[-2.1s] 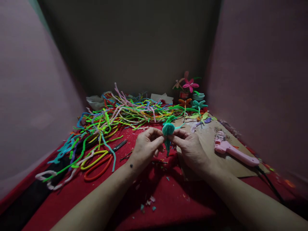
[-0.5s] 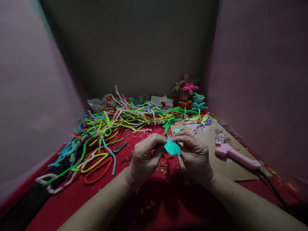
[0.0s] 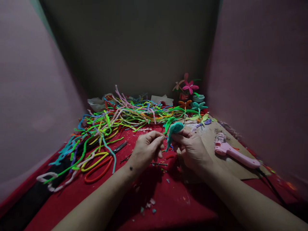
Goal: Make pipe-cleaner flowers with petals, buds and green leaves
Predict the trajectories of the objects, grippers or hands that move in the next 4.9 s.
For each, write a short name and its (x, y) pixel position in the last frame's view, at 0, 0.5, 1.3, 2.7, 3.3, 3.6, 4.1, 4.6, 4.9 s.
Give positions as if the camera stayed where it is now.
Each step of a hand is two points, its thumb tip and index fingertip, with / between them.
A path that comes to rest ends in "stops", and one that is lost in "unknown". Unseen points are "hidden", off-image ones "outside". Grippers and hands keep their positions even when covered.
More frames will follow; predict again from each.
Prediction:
teal pipe-cleaner petal cluster: (173, 132) (160, 126) (160, 139) stops
teal pipe-cleaner petal piece: hidden hidden (185, 141) (170, 142) (170, 143) (173, 140) (173, 140) (167, 135) (165, 133)
left hand: (166, 136)/(164, 141) (157, 135)/(157, 139) (142, 138)/(144, 137) (168, 145)/(168, 153) (173, 144)/(172, 156) (171, 144)/(166, 153) (172, 147)/(166, 157) (168, 143)/(167, 147) (166, 140)/(165, 143)
right hand: (172, 135)/(173, 135) (176, 131)/(176, 130) (197, 121)/(194, 120) (175, 144)/(173, 148) (173, 141)/(174, 148) (176, 133)/(176, 145) (171, 144)/(172, 148) (192, 137)/(187, 132) (234, 154)/(227, 140)

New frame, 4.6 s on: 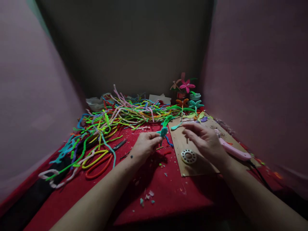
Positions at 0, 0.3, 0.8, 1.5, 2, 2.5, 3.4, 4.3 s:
pink hot glue gun: (230, 149) (222, 145) (220, 132) (172, 123) (171, 125) (172, 125) (171, 125) (167, 127)
teal pipe-cleaner petal piece: (164, 132) (162, 130) (161, 126) (150, 123) (152, 124) (153, 124) (152, 124) (151, 123)
left hand: (166, 139)/(164, 143) (163, 137)/(163, 140) (162, 134)/(160, 138) (152, 129)/(149, 133) (153, 132)/(149, 136) (153, 132)/(149, 136) (153, 132)/(148, 136) (151, 130)/(149, 134)
right hand: (188, 133)/(183, 128) (227, 149)/(221, 136) (219, 140)/(215, 133) (174, 129)/(172, 135) (173, 131)/(172, 137) (173, 132)/(174, 140) (173, 131)/(168, 125) (171, 132)/(165, 123)

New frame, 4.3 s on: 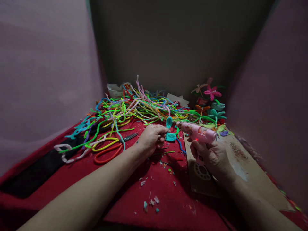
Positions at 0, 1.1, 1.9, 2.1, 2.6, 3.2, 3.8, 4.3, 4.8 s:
right hand: (194, 139)/(186, 127) (195, 139)/(187, 125) (194, 140)/(186, 127) (193, 141)/(186, 128) (193, 141)/(185, 131) (193, 143)/(190, 150) (193, 144)/(194, 154) (192, 143)/(187, 146) (191, 143)/(183, 134)

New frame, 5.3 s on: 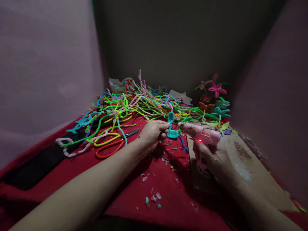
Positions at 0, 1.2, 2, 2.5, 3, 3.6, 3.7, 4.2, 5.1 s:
pink hot glue gun: hidden (207, 134) (207, 134) (209, 132) (211, 132) (211, 132) (210, 131) (211, 132) (241, 161)

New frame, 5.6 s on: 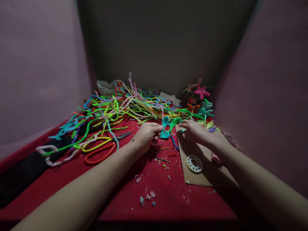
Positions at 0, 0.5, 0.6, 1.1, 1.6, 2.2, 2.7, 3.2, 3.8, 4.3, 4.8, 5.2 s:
teal pipe-cleaner petal piece: (165, 122) (165, 122) (165, 122) (161, 119) (160, 119) (160, 119) (160, 118) (161, 118) (162, 119) (163, 119) (167, 120) (167, 119)
teal pipe-cleaner petal piece: hidden hidden hidden hidden hidden (172, 124) (173, 124) (190, 104) (198, 118) (190, 114) (172, 137) (172, 139)
green pipe-cleaner leaf: (174, 123) (174, 123) (174, 123) (170, 126) (177, 128) (181, 126) stops
left hand: (164, 128)/(160, 132) (164, 128)/(160, 132) (164, 128)/(160, 132) (160, 125)/(158, 130) (160, 125)/(157, 129) (159, 125)/(157, 129) (159, 125)/(157, 129) (160, 125)/(157, 129) (163, 126)/(158, 130) (164, 125)/(161, 129) (169, 127)/(168, 130) (170, 127)/(168, 131)
right hand: (187, 132)/(180, 131) (185, 133)/(183, 134) (185, 133)/(182, 132) (176, 126)/(175, 127) (179, 124)/(181, 125) (177, 121)/(174, 122) (176, 122)/(174, 122) (190, 107)/(191, 103) (197, 110)/(194, 108) (189, 117)/(188, 111) (169, 132)/(171, 131) (170, 132)/(172, 134)

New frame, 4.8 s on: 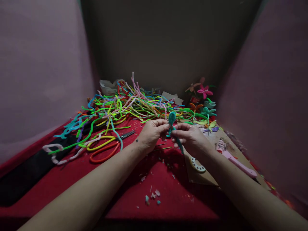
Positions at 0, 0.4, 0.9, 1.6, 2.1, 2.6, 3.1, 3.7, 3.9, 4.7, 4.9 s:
teal pipe-cleaner petal piece: (171, 119) (172, 118) (165, 112) (177, 123) (176, 122) (175, 123) stops
teal pipe-cleaner petal piece: (176, 136) (177, 138) (171, 134) (175, 136) (182, 129) (181, 130) (183, 128) (182, 127) stops
left hand: (173, 126)/(172, 129) (175, 126)/(172, 130) (168, 120)/(166, 121) (178, 129)/(179, 137) (175, 127)/(176, 133) (176, 130)/(175, 137) (175, 133)/(174, 140) (174, 132)/(174, 140) (175, 133)/(174, 140) (176, 131)/(176, 137) (177, 132)/(175, 137)
right hand: (173, 131)/(175, 130) (174, 131)/(176, 132) (177, 131)/(173, 135) (173, 135)/(173, 142) (183, 127)/(182, 126) (182, 129)/(180, 127) (182, 129)/(182, 127) (182, 129)/(182, 128) (182, 129)/(183, 127) (179, 130)/(175, 131) (178, 131)/(173, 134)

